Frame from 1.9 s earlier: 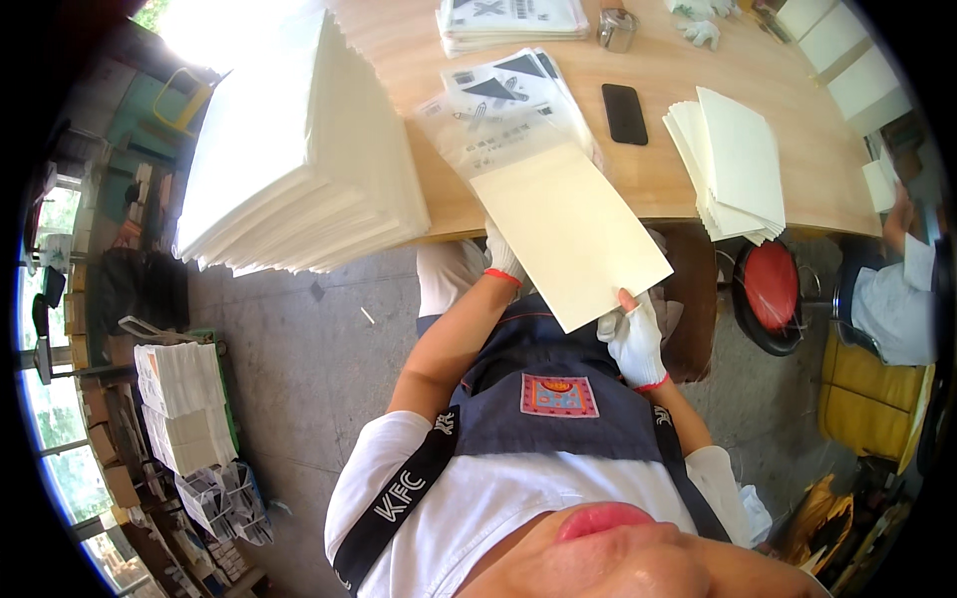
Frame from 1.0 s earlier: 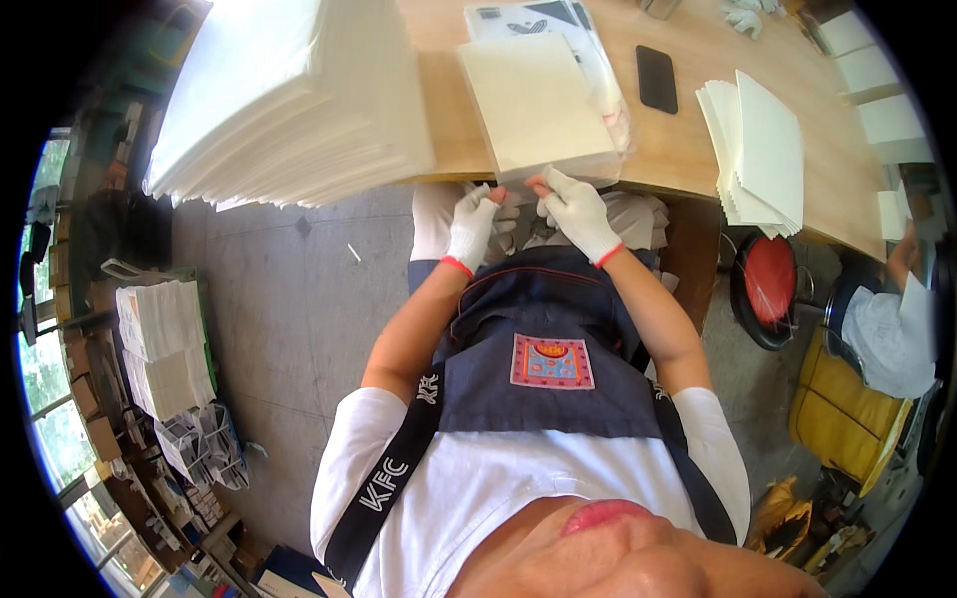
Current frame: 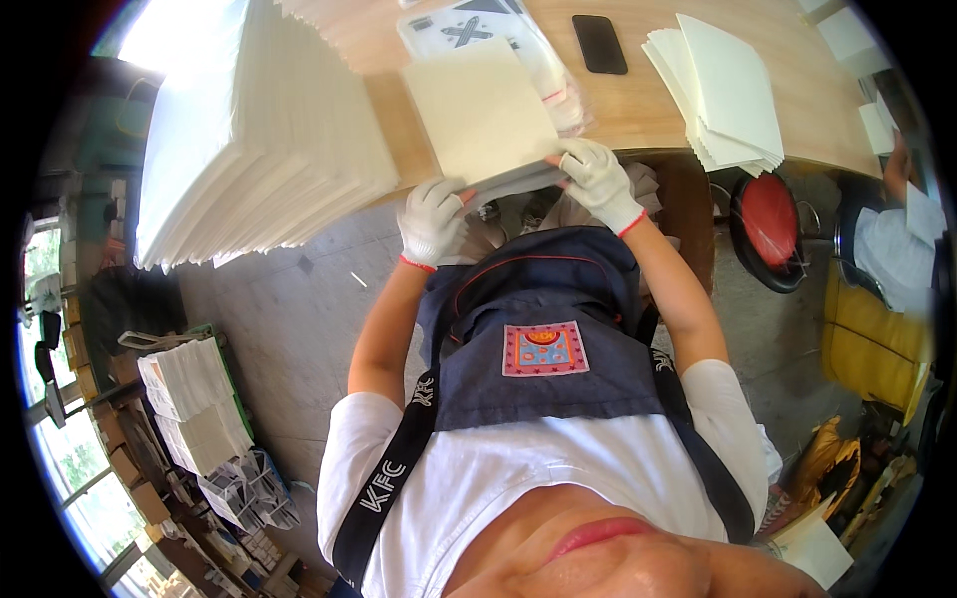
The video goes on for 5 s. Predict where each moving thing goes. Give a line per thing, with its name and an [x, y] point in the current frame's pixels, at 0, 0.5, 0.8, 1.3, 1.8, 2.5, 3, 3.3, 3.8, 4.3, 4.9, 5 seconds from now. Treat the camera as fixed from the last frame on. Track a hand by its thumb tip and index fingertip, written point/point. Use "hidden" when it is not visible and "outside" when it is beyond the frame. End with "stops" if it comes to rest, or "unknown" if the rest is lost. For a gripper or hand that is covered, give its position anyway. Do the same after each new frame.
cream paper sheets: [481, 108] [473, 133] [419, 90] [185, 125] hidden hidden hidden hidden hidden hidden hidden hidden
clear printed plastic bag: [484, 114] [472, 133] [410, 93] [184, 127] [194, 117] stops
cream paper sheets: [730, 87] [730, 87] [730, 87] [730, 87] [730, 87] [741, 107] [654, 133] [579, 186] [563, 159] stops
clear printed plastic bag: hidden [496, 71] [496, 71] [496, 71] [496, 71] [496, 71] [484, 70] stops
left hand: [463, 202]/[461, 196] [438, 194]/[435, 192] [359, 216]/[342, 198] [141, 238]/[135, 226] [404, 571]/[464, 596] [533, 506]/[590, 498] [476, 119]/[474, 100] [464, 118]/[471, 103] [444, 112]/[459, 102] [436, 141]/[425, 130] [443, 128]/[449, 130] [443, 126]/[446, 129]
right hand: [568, 180]/[562, 160] [568, 163]/[568, 171] [532, 154]/[529, 160] [251, 88]/[282, 103] [694, 145]/[681, 139] [721, 152]/[711, 154] [722, 191]/[704, 169] [655, 207]/[629, 188] [620, 210]/[612, 199] [604, 218]/[596, 207] [620, 203]/[614, 181] [619, 202]/[615, 181]

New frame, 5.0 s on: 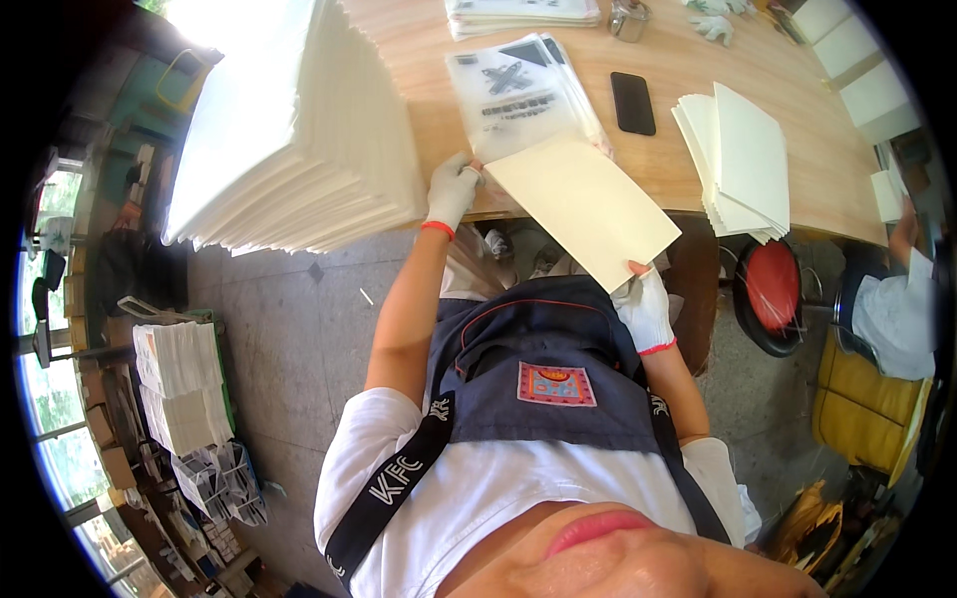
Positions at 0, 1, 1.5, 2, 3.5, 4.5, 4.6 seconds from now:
cream paper sheets: [585, 209] [535, 149] [528, 150] [529, 154] [238, 83] hidden hidden
clear printed plastic bag: [519, 108] [538, 158] [531, 159] [532, 166] [233, 87] [247, 105] [247, 105]
left hand: [475, 163]/[476, 166] [551, 236]/[554, 236] [492, 239]/[499, 242] [482, 241]/[479, 235] [140, 194]/[146, 169] [486, 233]/[496, 223] [500, 217]/[509, 205]
right hand: [631, 259]/[629, 238] [562, 209]/[557, 203] [509, 249]/[513, 237] [680, 323]/[680, 316] [327, 58]/[344, 88] [740, 200]/[727, 193] [744, 199]/[734, 191]

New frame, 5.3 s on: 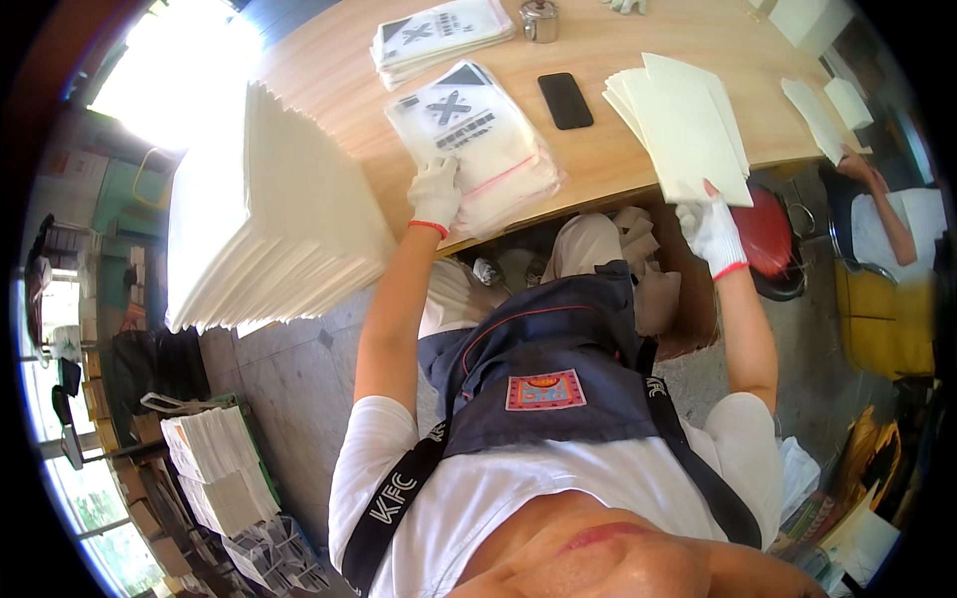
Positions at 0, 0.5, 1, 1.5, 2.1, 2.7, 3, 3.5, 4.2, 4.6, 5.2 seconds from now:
cream paper sheets: [688, 138] [581, 235] [559, 234] [536, 229] [490, 194] [465, 172] [464, 176] [464, 179] [462, 183] [459, 199] [423, 173]
clear printed plastic bag: [468, 144] [461, 149] [462, 149] [458, 158] [488, 184] [474, 178] [472, 182] [472, 185] [471, 192] [461, 199] [434, 167]
left hand: [450, 182]/[452, 169] [439, 202]/[444, 193] [452, 212]/[464, 199] [457, 221]/[427, 208] [515, 260]/[522, 254] [465, 257]/[471, 257] [454, 264]/[462, 267] [449, 265]/[457, 267] [446, 269]/[447, 256] [443, 262]/[436, 268] [394, 225]/[393, 233]
right hand: [698, 183]/[685, 186] [669, 248]/[649, 227] [625, 276]/[611, 263] [594, 274]/[581, 267] [542, 242]/[532, 238] [483, 259]/[484, 251] [544, 226]/[542, 226] [489, 265]/[483, 255] [608, 252]/[602, 227] [538, 224]/[546, 220] [528, 215]/[522, 225]

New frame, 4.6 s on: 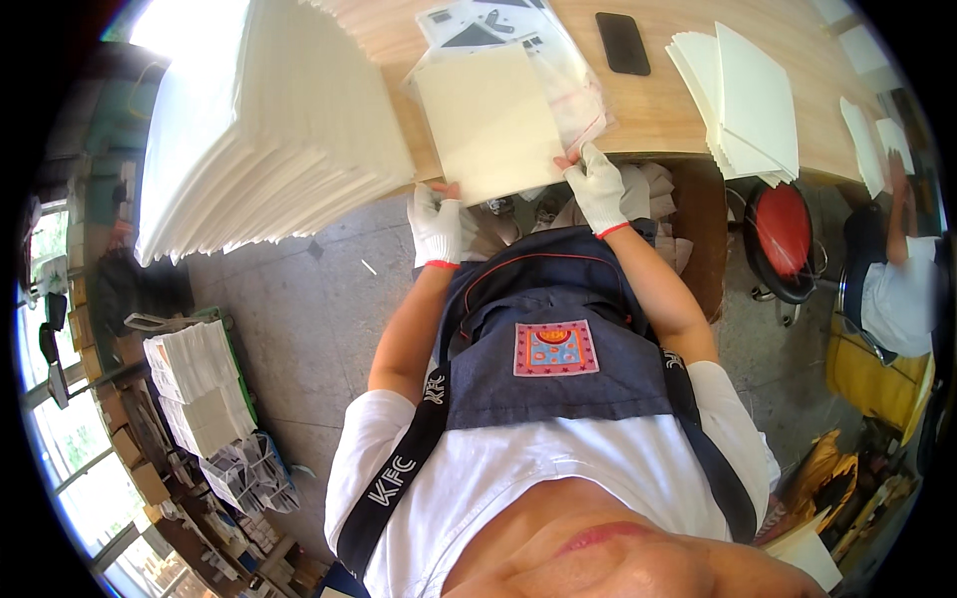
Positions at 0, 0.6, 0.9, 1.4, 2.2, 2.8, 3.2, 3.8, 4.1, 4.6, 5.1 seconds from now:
cream paper sheets: [487, 123] [472, 83] [176, 126] hidden hidden hidden hidden hidden hidden hidden hidden
clear printed plastic bag: [487, 123] [472, 83] [180, 122] [194, 113] stops
cream paper sheets: [757, 97] [757, 97] [757, 97] [757, 97] [757, 97] [749, 129] [626, 176] [578, 151] [562, 146] [544, 138] [549, 161]
clear printed plastic bag: hidden hidden [487, 117] [487, 117] [507, 83] [490, 71] [483, 66] [475, 68] [465, 73] [478, 86] [508, 103]
left hand: [456, 187]/[447, 193] [417, 143]/[413, 151] [110, 257]/[111, 224] [205, 294]/[199, 268] [506, 123]/[512, 123] [503, 129]/[502, 112] [478, 123]/[489, 106] [458, 130]/[474, 110] [473, 145]/[464, 119] [508, 152]/[509, 147] [529, 197]/[534, 198]
right hand: [568, 164]/[577, 161] [565, 155]/[556, 163] [346, 54]/[366, 84] [482, 71]/[479, 96] [743, 121]/[735, 121] [768, 200]/[769, 191] [718, 205]/[706, 181] [655, 194]/[646, 171] [636, 191]/[632, 174] [614, 182]/[607, 165] [607, 213]/[597, 203]

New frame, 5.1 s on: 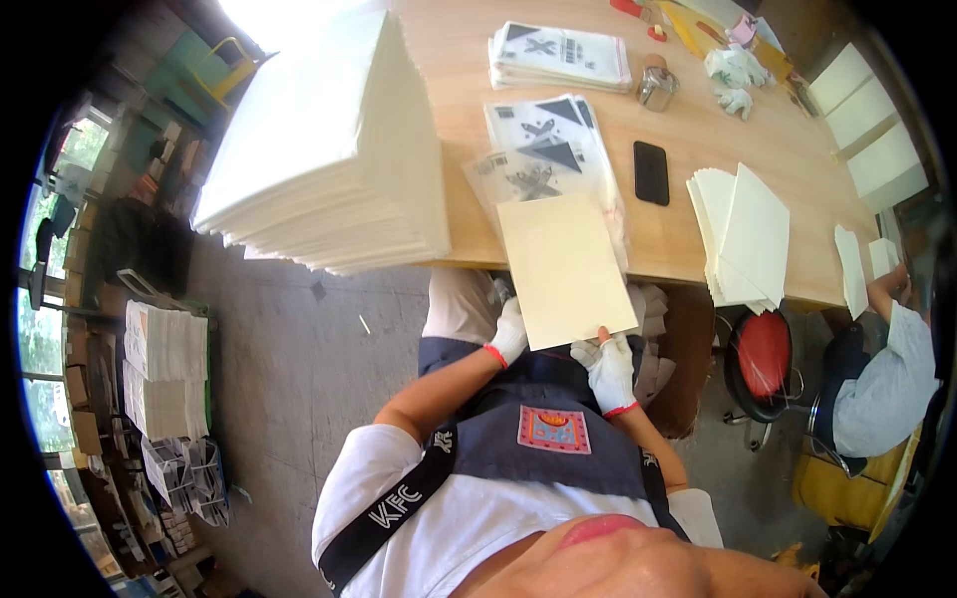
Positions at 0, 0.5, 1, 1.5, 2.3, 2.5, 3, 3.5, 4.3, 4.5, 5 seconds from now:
cream paper sheets: [565, 269] [541, 204] [540, 204] [541, 208] [531, 199] [543, 185] [277, 105] hidden hidden hidden hidden
clear printed plastic bag: [541, 209] [544, 216] [542, 215] [542, 219] [530, 199] [543, 183] [288, 97] [280, 117] stops
cream paper sheets: [758, 232] [758, 232] [758, 232] [758, 232] [758, 232] [758, 232] [758, 232] [758, 232] [765, 250] [764, 238] [579, 317]
clear printed plastic bag: hidden hidden hidden hidden hidden [533, 231] [533, 231] [533, 231] [552, 178] stops
left hand: [538, 298]/[541, 299] [511, 287]/[518, 286] [492, 282]/[500, 285] [493, 287]/[508, 272] [484, 227]/[483, 229] [515, 187]/[510, 182] [161, 209]/[169, 184] [405, 300]/[379, 269] [531, 228]/[536, 213] [521, 220]/[532, 208] [529, 218]/[534, 209]
right hand: [605, 324]/[598, 314] [561, 284]/[545, 280] [570, 290]/[568, 287] [614, 317]/[622, 310] [577, 261]/[582, 247] [590, 238]/[584, 246] [381, 84]/[381, 108] [647, 218]/[635, 225] [780, 305]/[776, 299] [776, 302]/[775, 291] [662, 327]/[644, 316]

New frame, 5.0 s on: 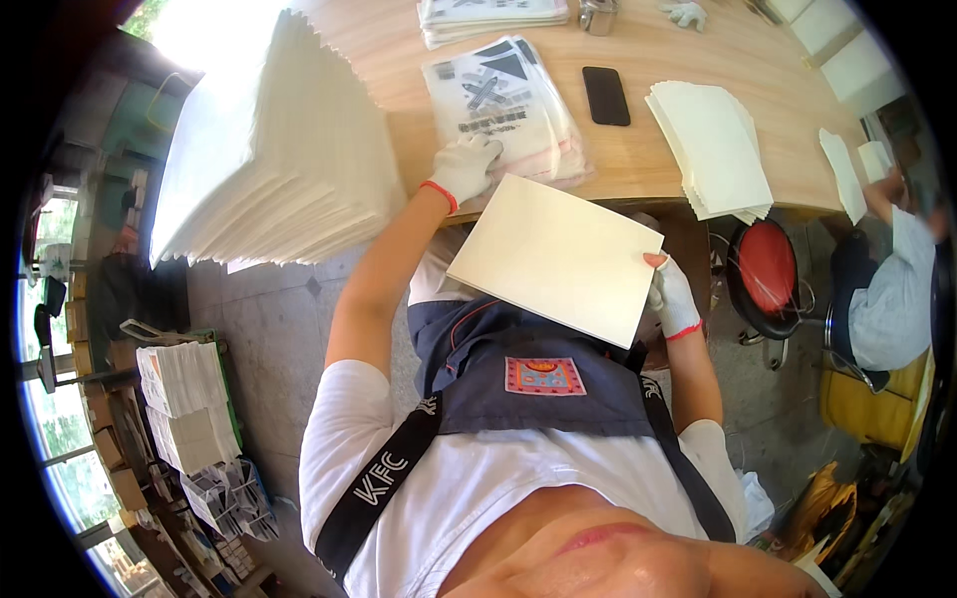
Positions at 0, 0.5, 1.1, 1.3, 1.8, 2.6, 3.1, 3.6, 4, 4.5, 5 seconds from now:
cream paper sheets: [559, 257] [558, 251] [569, 215] [560, 245] [565, 215] [550, 205] [515, 177] [484, 149] [484, 152] [484, 154] [478, 161]
clear printed plastic bag: [493, 120] [494, 118] [477, 114] [480, 117] [481, 120] [472, 134] [504, 160] [488, 157] [488, 160] [488, 164] [477, 161]
left hand: [488, 168]/[492, 157] [487, 167]/[496, 153] [463, 160]/[469, 155] [465, 161]/[476, 155] [458, 178]/[477, 161] [484, 186]/[502, 176] [515, 229]/[526, 227] [470, 236]/[475, 235] [459, 238]/[470, 239] [460, 245]/[463, 233] [445, 223]/[443, 227]
right hand: [648, 253]/[627, 245] [646, 254]/[626, 252] [646, 242]/[633, 232] [649, 246]/[631, 243] [642, 237]/[633, 230] [626, 237]/[617, 226] [579, 231]/[567, 223] [510, 231]/[500, 227] [509, 237]/[511, 231] [613, 255]/[625, 250] [544, 192]/[552, 188]

